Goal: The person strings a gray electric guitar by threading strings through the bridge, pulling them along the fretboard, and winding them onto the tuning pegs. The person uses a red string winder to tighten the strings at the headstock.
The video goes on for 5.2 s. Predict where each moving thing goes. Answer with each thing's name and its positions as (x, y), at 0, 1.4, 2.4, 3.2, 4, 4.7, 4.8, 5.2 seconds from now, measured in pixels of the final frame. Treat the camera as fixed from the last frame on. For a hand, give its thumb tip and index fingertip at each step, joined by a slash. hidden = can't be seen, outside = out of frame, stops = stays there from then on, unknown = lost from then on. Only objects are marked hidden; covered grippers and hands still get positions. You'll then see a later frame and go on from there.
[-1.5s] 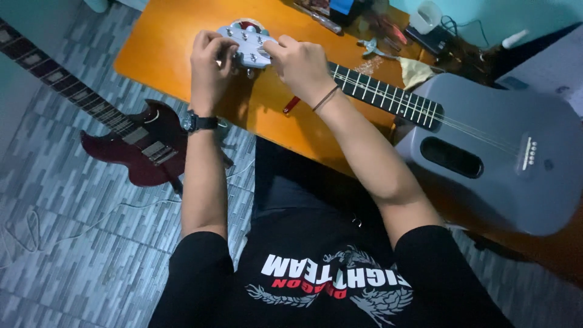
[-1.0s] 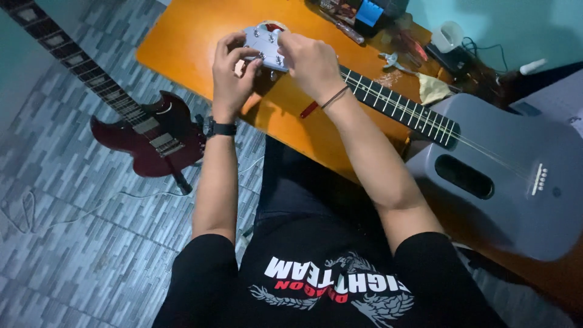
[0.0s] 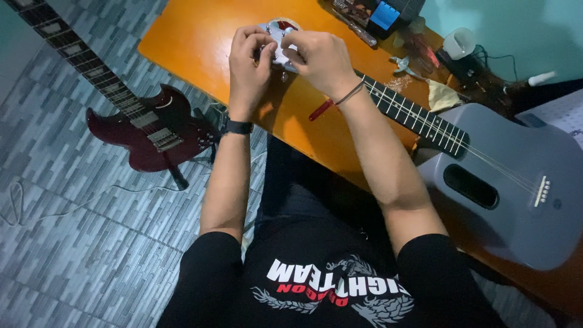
left hand: (272, 42)/(273, 45) (282, 56)/(281, 56) (277, 51)/(272, 50) (270, 53)/(270, 54) (268, 52)/(268, 54) (271, 53)/(267, 53) (270, 52)/(268, 53) (275, 57)/(274, 52)

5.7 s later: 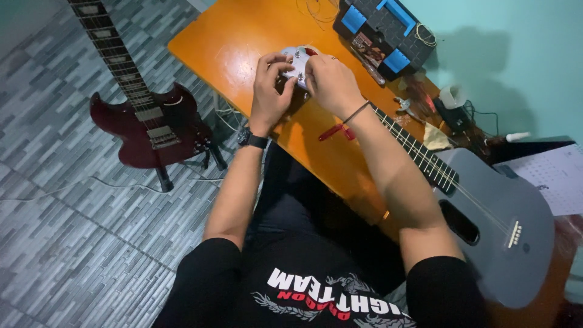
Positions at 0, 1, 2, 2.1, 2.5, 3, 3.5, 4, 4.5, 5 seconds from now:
thin metal guitar string: (304, 75) (300, 76) (298, 75) (301, 77) (301, 79) (327, 84) (328, 86) (314, 81) (298, 73) (312, 81)
right hand: (311, 75)/(311, 78) (305, 75)/(308, 79) (299, 75)/(303, 74) (302, 78)/(308, 76) (305, 79)/(305, 77) (343, 99)/(341, 92) (346, 100)/(339, 91) (325, 94)/(316, 86) (302, 75)/(299, 69) (311, 82)/(316, 77)

